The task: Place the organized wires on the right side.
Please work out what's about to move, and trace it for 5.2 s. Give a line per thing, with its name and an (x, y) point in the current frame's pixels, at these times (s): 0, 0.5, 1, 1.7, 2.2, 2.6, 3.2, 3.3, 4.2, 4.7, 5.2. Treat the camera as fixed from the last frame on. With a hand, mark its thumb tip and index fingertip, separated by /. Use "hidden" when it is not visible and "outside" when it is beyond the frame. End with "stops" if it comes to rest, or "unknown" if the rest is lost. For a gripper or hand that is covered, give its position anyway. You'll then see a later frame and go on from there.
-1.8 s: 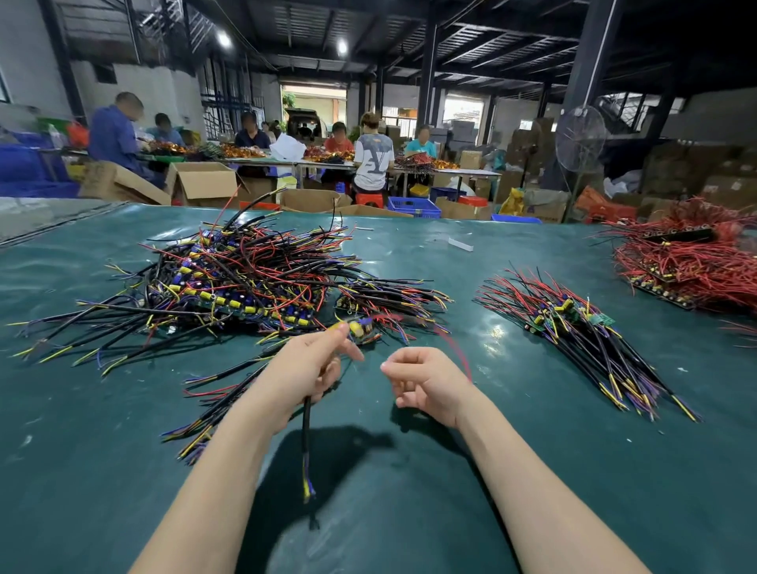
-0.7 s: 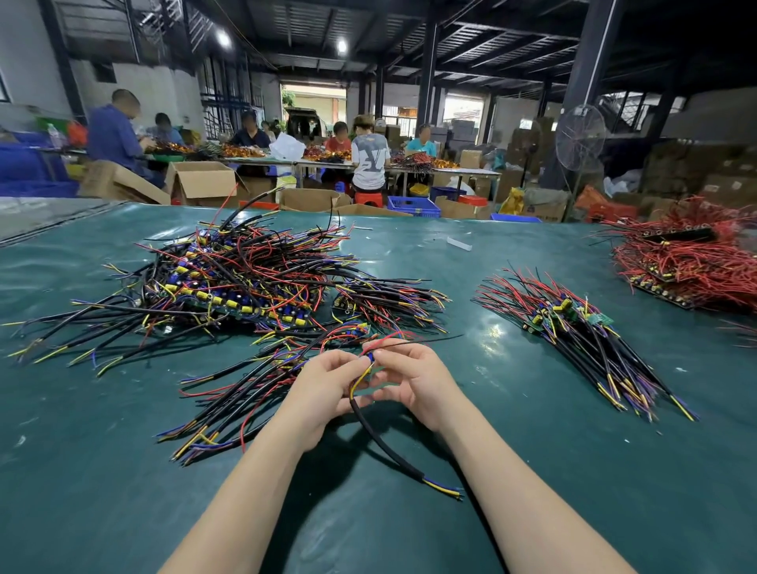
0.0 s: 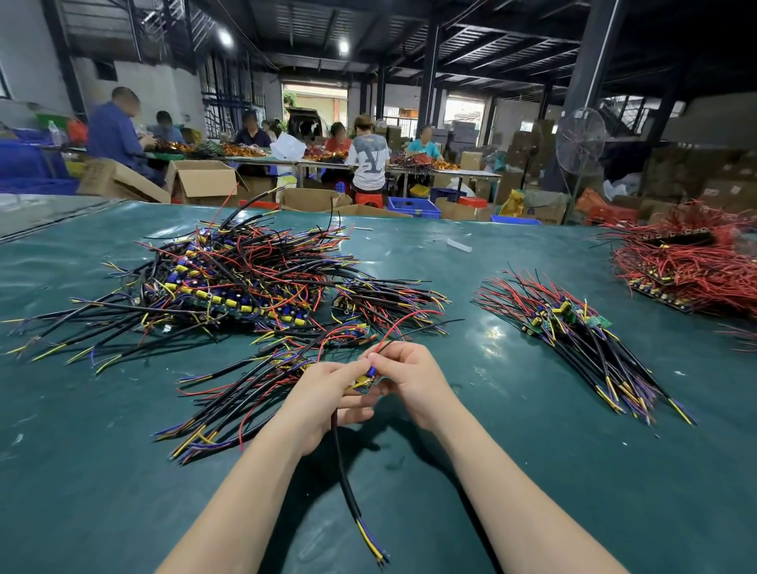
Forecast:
small circuit board with red and black wire leads: (365, 375) (353, 393) (354, 391) (359, 408) (360, 410) (366, 410) (354, 391) (353, 387) (365, 398) (376, 393) (383, 406)
left hand: (373, 357)/(376, 369) (361, 384)/(370, 381) (368, 371)/(383, 379) (367, 399)/(389, 389) (367, 398)/(389, 396) (374, 397)/(396, 400) (360, 368)/(378, 368) (362, 361)/(377, 370) (385, 367)/(392, 385) (380, 396)/(392, 392) (384, 416)/(398, 406)
right hand: (365, 356)/(360, 363) (368, 361)/(365, 356) (376, 355)/(375, 351) (404, 341)/(406, 329) (419, 338)/(408, 332) (424, 331)/(417, 327) (384, 338)/(381, 345) (360, 354)/(359, 360) (407, 336)/(413, 341) (423, 335)/(419, 335) (445, 336)/(442, 335)

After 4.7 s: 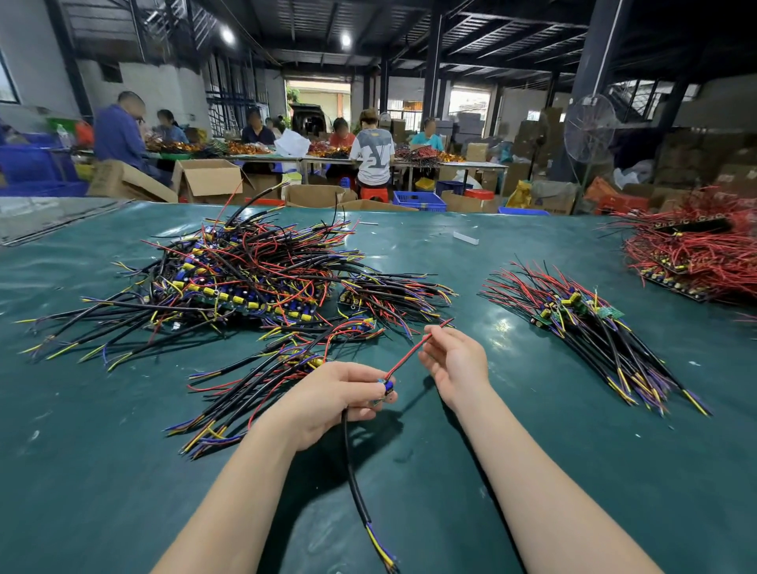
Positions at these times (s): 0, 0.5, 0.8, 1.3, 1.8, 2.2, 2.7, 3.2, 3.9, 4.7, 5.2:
small circuit board with red and black wire leads: (383, 387) (390, 400) (387, 392) (369, 364) (376, 367) (388, 389) (389, 395) (371, 373) (385, 388) (322, 352) (326, 345)
left hand: (387, 390)/(399, 386) (392, 410)/(405, 399) (391, 400)/(402, 390) (375, 367)/(377, 362) (377, 371)/(379, 366) (390, 392)/(394, 386) (390, 398)/(403, 381) (373, 376)/(379, 367) (385, 391)/(393, 384) (331, 319)/(329, 326) (330, 319)/(317, 316)
right hand: (430, 329)/(426, 329) (452, 329)/(449, 328) (445, 307)/(421, 317) (363, 354)/(357, 356) (370, 351)/(368, 349) (406, 332)/(407, 330) (448, 328)/(449, 329) (448, 314)/(436, 321) (408, 335)/(412, 337) (320, 365)/(322, 390) (348, 358)/(362, 374)

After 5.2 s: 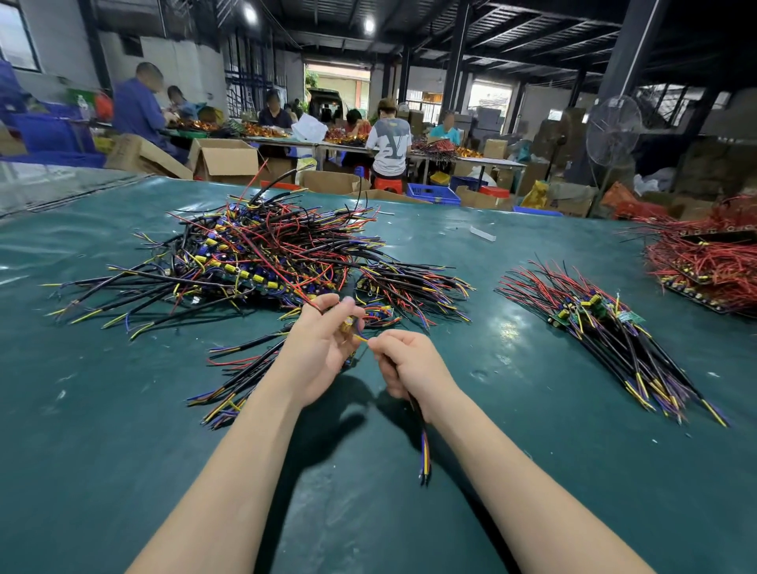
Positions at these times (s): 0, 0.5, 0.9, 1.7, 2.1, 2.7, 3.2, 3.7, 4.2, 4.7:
small circuit board with red and black wire leads: (348, 328) (363, 345) (363, 330) (367, 324) (366, 331) (357, 331) (343, 315) (327, 309) (300, 310) (281, 309)
left hand: (353, 303)/(341, 299) (368, 342)/(360, 312) (374, 335)/(376, 330) (368, 317)/(368, 318) (372, 337)/(369, 331) (350, 319)/(327, 310) (354, 320)/(338, 308) (338, 311)/(314, 299) (307, 308)/(281, 305) (290, 306)/(266, 306)
right hand: (367, 342)/(382, 359) (384, 363)/(367, 361) (371, 356)/(368, 366) (375, 331)/(386, 351) (377, 343)/(393, 368) (367, 337)/(369, 359) (362, 340)/(355, 357) (346, 351)/(339, 360) (343, 356)/(358, 381) (335, 373)/(368, 391)

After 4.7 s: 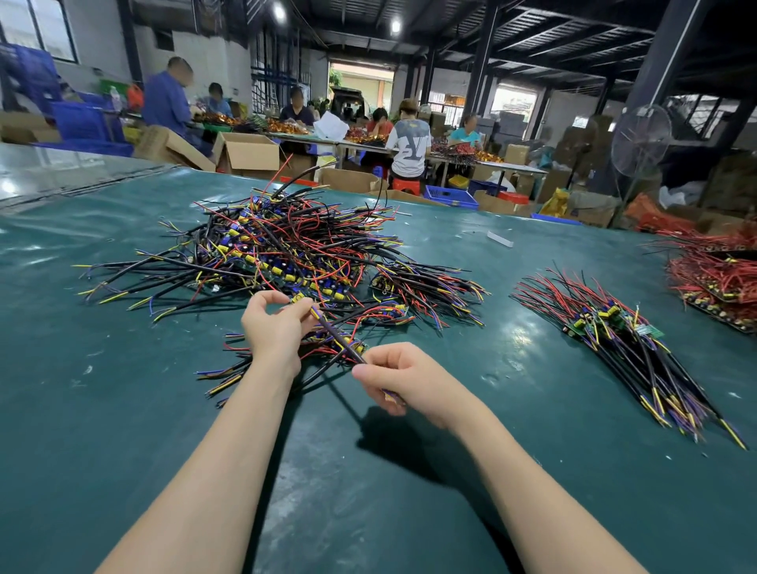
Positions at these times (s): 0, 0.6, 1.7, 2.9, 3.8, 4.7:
small circuit board with red and black wire leads: (300, 301) (288, 300) (401, 334) (404, 342) (418, 339) (414, 377)
left hand: (308, 298)/(285, 297) (297, 298)/(264, 298) (394, 333)/(400, 336) (393, 342)/(401, 365) (407, 343)/(414, 365) (408, 377)/(437, 363)
right hand: (349, 366)/(382, 386) (349, 375)/(352, 392) (405, 316)/(393, 328) (438, 315)/(431, 325) (433, 318)/(441, 318) (454, 327)/(448, 333)

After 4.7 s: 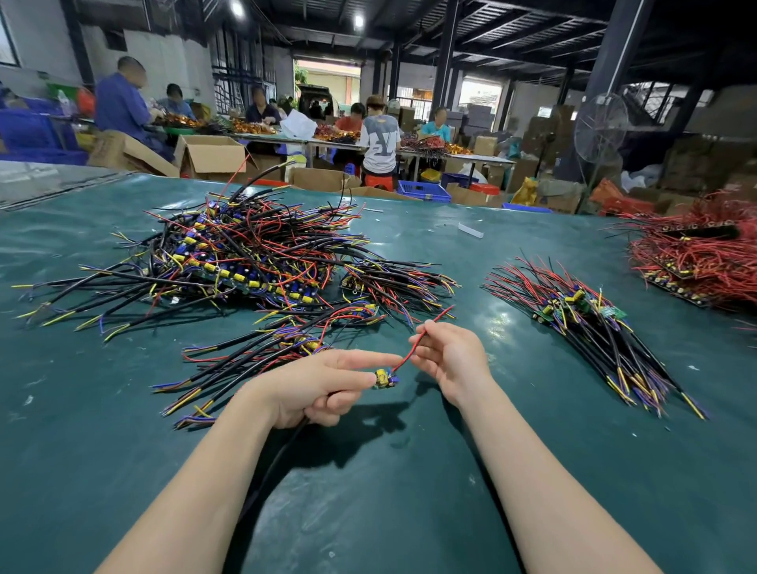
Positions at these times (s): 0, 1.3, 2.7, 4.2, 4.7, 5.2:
small circuit board with red and black wire leads: (384, 378) (384, 330) (397, 328) (461, 321) (449, 323) (384, 332)
left hand: (377, 379)/(406, 362) (380, 340)/(392, 347) (393, 352)/(399, 359) (383, 372)/(387, 387) (355, 394)/(343, 414) (379, 337)/(392, 348)
right hand: (423, 323)/(417, 329) (381, 329)/(377, 323) (396, 320)/(388, 320) (458, 317)/(455, 313) (446, 316)/(446, 313) (378, 321)/(388, 316)

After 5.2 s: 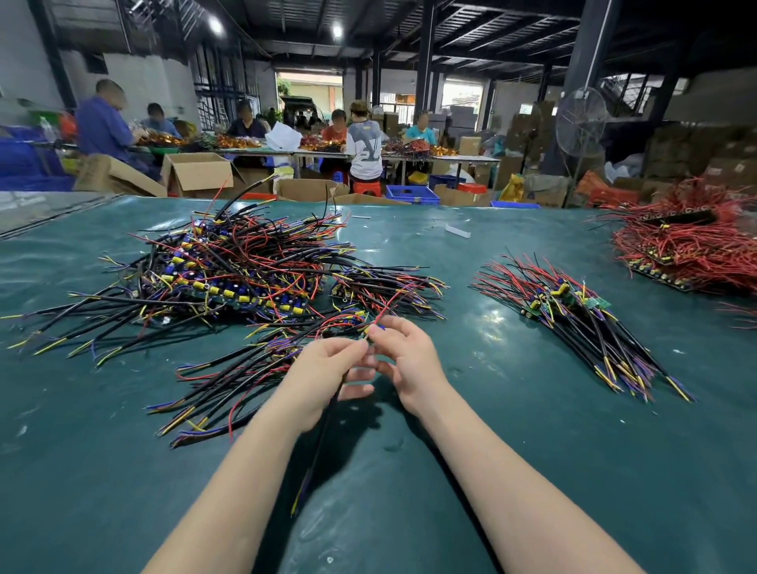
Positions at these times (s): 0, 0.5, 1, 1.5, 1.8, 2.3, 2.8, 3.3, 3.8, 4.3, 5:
small circuit board with red and black wire leads: (371, 337) (379, 348) (390, 369) (344, 325) (365, 327) (331, 326) (314, 343) (304, 346) (284, 343) (287, 332) (352, 336)
left hand: (367, 343)/(380, 352) (372, 349)/(372, 362) (386, 368)/(390, 386) (349, 331)/(353, 337) (378, 360)/(383, 336) (344, 332)/(343, 335) (326, 331)/(317, 333) (318, 334)/(311, 338) (290, 329)/(282, 333) (302, 312)/(296, 319) (341, 317)/(364, 319)
right hand: (366, 327)/(374, 321) (375, 330)/(374, 333) (430, 325)/(428, 321) (390, 315)/(389, 321) (366, 334)/(365, 328) (337, 351)/(330, 342) (349, 343)/(348, 345) (359, 348)/(369, 366) (384, 347)/(377, 350) (398, 320)/(394, 306) (342, 335)/(336, 317)

